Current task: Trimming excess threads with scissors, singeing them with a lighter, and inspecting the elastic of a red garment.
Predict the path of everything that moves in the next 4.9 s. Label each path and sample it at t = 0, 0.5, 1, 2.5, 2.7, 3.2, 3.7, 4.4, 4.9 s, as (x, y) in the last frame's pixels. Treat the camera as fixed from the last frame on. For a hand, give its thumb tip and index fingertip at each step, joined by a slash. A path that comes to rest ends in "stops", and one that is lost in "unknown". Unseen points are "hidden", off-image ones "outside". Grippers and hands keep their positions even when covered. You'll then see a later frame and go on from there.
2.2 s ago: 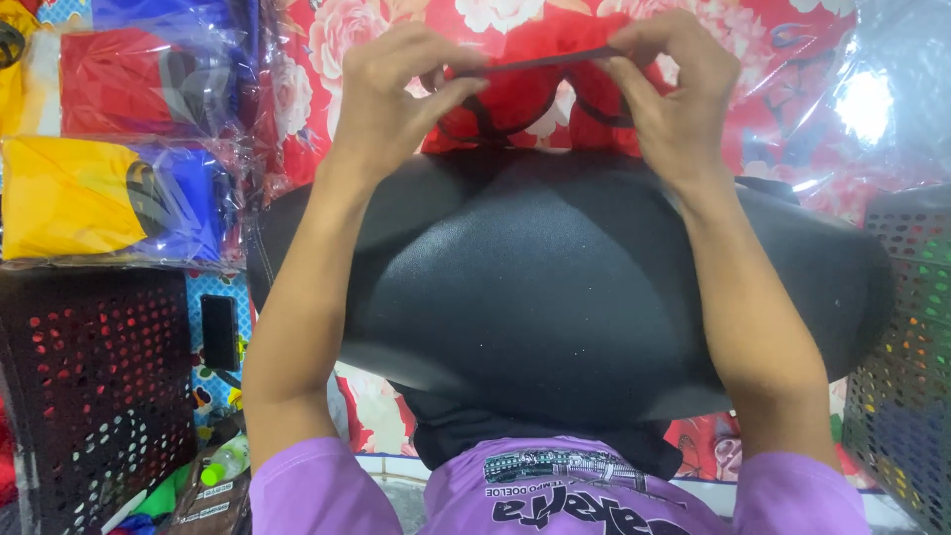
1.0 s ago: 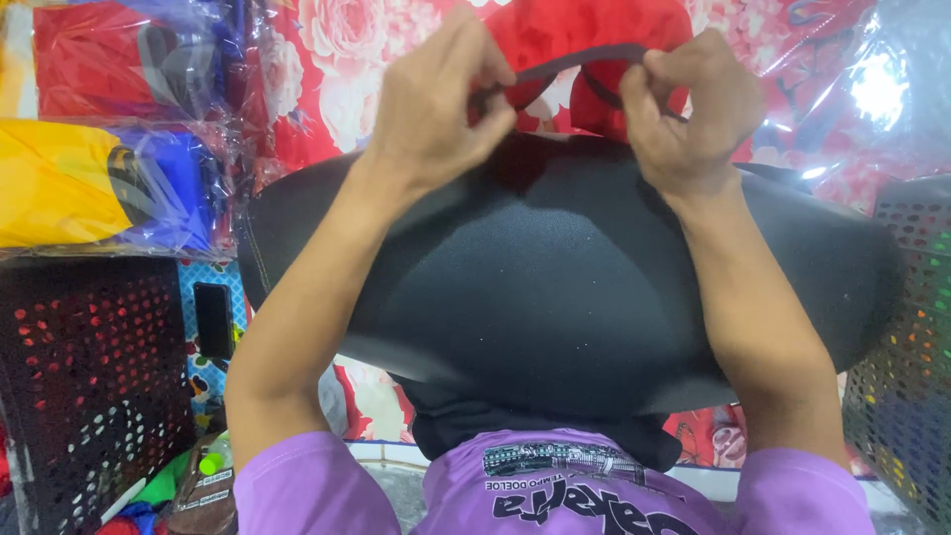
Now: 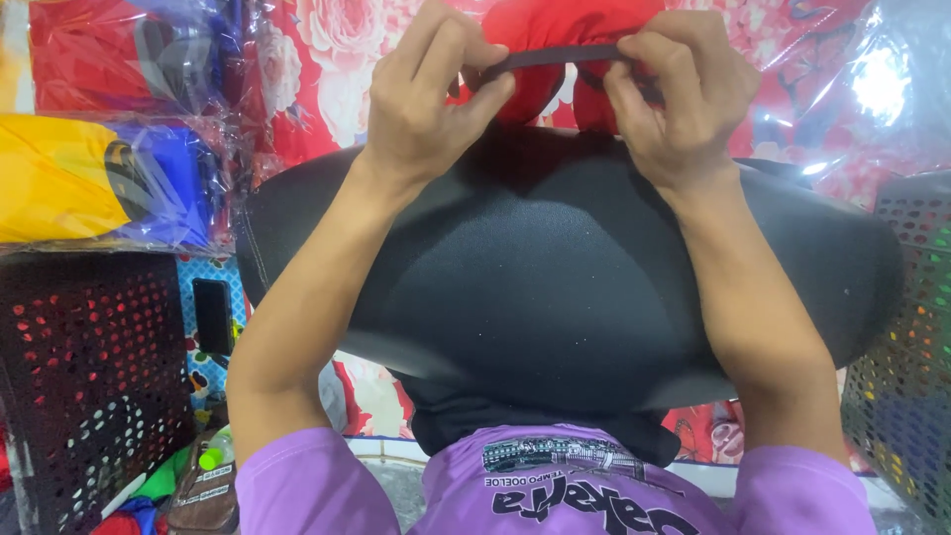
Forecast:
red garment with dark elastic trim: (562, 52) (558, 52) (554, 51) (538, 67) (529, 66) (588, 59) (556, 64) (547, 56) (538, 71)
left hand: (494, 47)/(481, 61) (455, 22)/(452, 35) (445, 12)/(445, 24) (487, 44)/(475, 56) (480, 40)/(478, 33) (546, 82)/(549, 73) (472, 32)/(478, 33) (427, 1)/(434, 21) (477, 30)/(471, 49)
right hand: (639, 42)/(636, 47) (682, 14)/(676, 23) (706, 6)/(692, 25) (606, 38)/(606, 54) (576, 67)/(579, 59) (597, 82)/(604, 92) (654, 43)/(645, 52) (741, 10)/(726, 31) (598, 46)/(608, 42)

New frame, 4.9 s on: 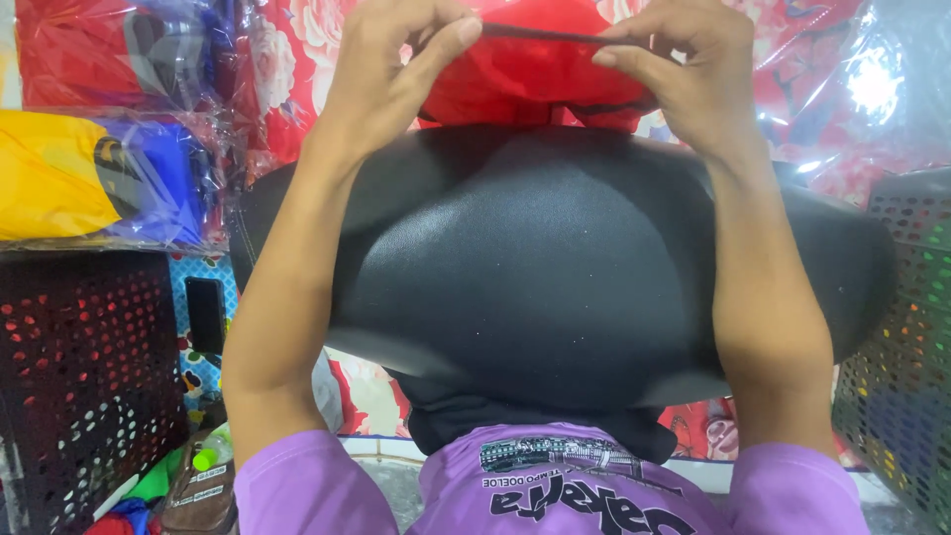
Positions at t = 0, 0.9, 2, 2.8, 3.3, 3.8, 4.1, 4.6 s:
red garment with dark elastic trim: (535, 67) (537, 66) (557, 62) (544, 62) (535, 74) (530, 73) (530, 69) (536, 74)
left hand: (474, 25)/(468, 45) (458, 7)/(455, 15) (488, 33)/(493, 31) unknown
right hand: (595, 42)/(606, 38) (644, 15)/(675, 49) (641, 34)/(638, 60) outside/(717, 31) (613, 11)/(619, 11) (626, 15)/(635, 65) (636, 14)/(644, 59) (609, 30)/(610, 21)

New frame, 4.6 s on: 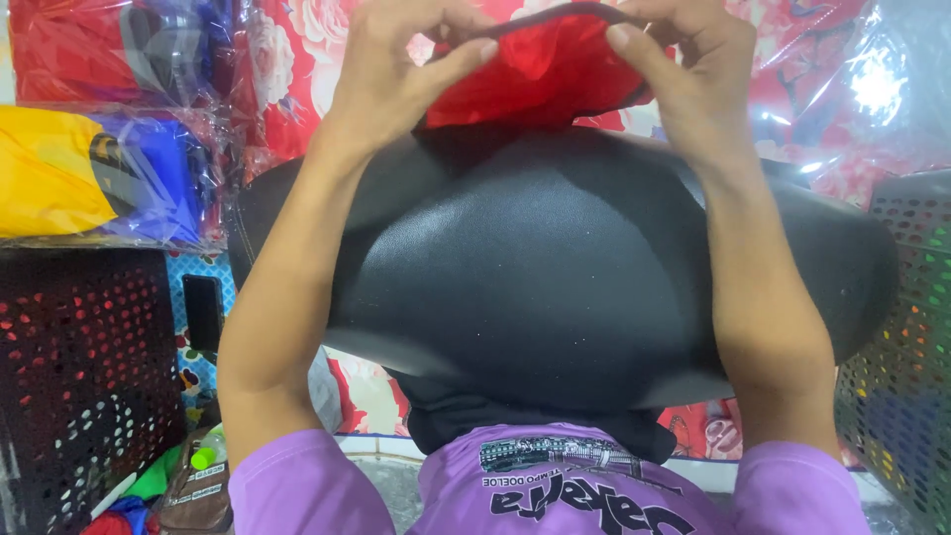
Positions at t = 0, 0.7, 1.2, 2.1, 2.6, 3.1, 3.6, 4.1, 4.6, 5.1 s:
red garment with dark elastic trim: (542, 71) (586, 61) (585, 59) (552, 55) (549, 53) (533, 74) (535, 66) (535, 73) (579, 64) (592, 61)
left hand: (490, 39)/(487, 41) (551, 79)/(547, 79) (568, 76)/(561, 81) outside/(453, 7) outside (475, 12)/(449, 52) (440, 1)/outside (491, 31)/(490, 28) (482, 66)/(481, 75) (508, 67)/(511, 66)
right hand: (617, 27)/(619, 18) (633, 69)/(634, 82) (605, 70)/(613, 89) outside/(722, 25) outside/(717, 22) (624, 23)/(617, 45) (661, 17)/(688, 14) (611, 35)/(610, 26) (670, 65)/(676, 70) (644, 59)/(643, 70)

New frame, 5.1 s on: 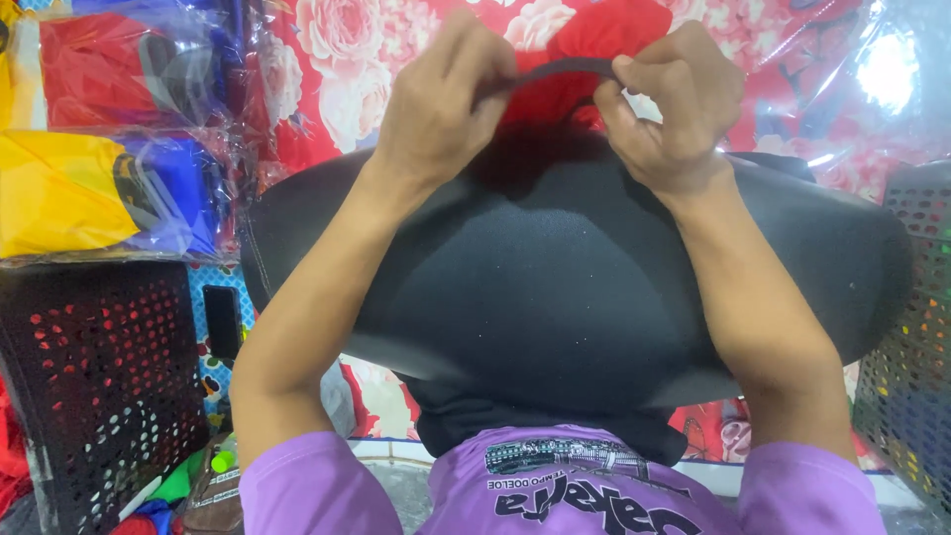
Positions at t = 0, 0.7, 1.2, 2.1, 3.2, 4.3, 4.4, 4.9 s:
red garment with dark elastic trim: (576, 62) (579, 65) (560, 65) (556, 61) (549, 66) (560, 60) (575, 62) (566, 64)
left hand: (496, 72)/(497, 71) (533, 71)/(527, 86) (469, 16)/(463, 51) (480, 16)/(471, 26) (450, 6)/(441, 51) (498, 79)/(504, 53) (530, 81)/(520, 69) (494, 44)/(491, 59)
right hand: (629, 58)/(627, 69) (582, 74)/(600, 85) (674, 8)/(653, 10) (636, 3)/(642, 10) outside/(636, 33) (631, 51)/(630, 61) (608, 61)/(615, 71) (653, 22)/(642, 36)

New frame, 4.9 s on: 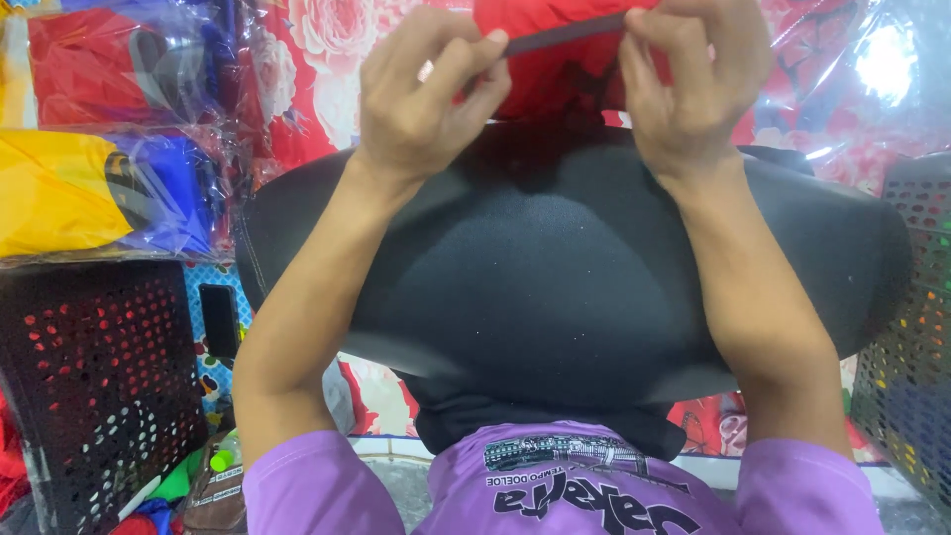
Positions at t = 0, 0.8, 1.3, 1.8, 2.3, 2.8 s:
red garment with dark elastic trim: (562, 56) (541, 59) (529, 69) (520, 76) (582, 52) (578, 46)
left hand: (488, 36)/(485, 52) outside/(422, 17) (468, 19)/(465, 37) (466, 20)/(447, 57) (525, 74)/(523, 41) (502, 48)/(504, 52)
right hand: (650, 14)/(639, 28) outside/(697, 26) (593, 19)/(596, 28) (590, 39)/(598, 61) (583, 45)/(597, 67) (554, 72)/(561, 61)

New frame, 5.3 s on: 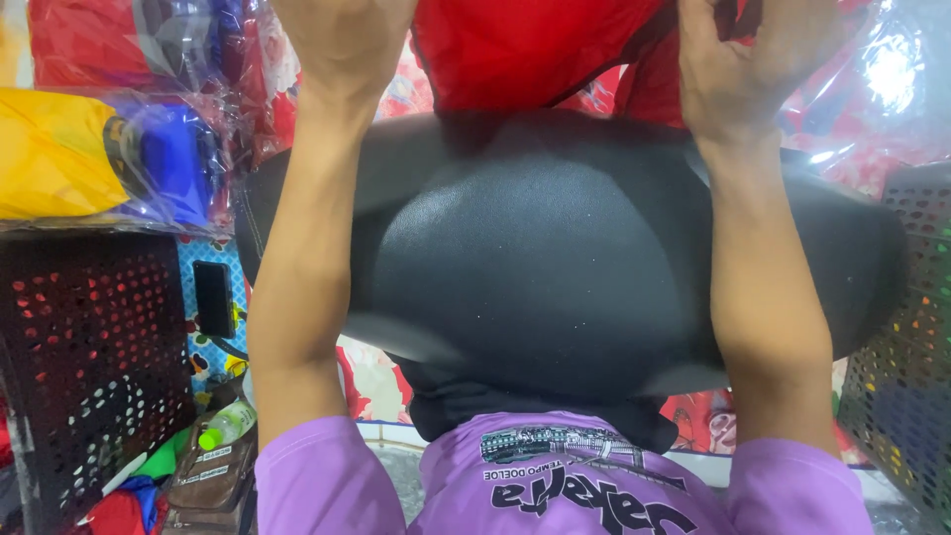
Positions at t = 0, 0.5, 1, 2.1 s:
red garment with dark elastic trim: (535, 48) (535, 56) (510, 70) (532, 60)
right hand: outside/(732, 9) (673, 3)/(687, 46) (594, 32)/(608, 68) (638, 35)/(631, 47)

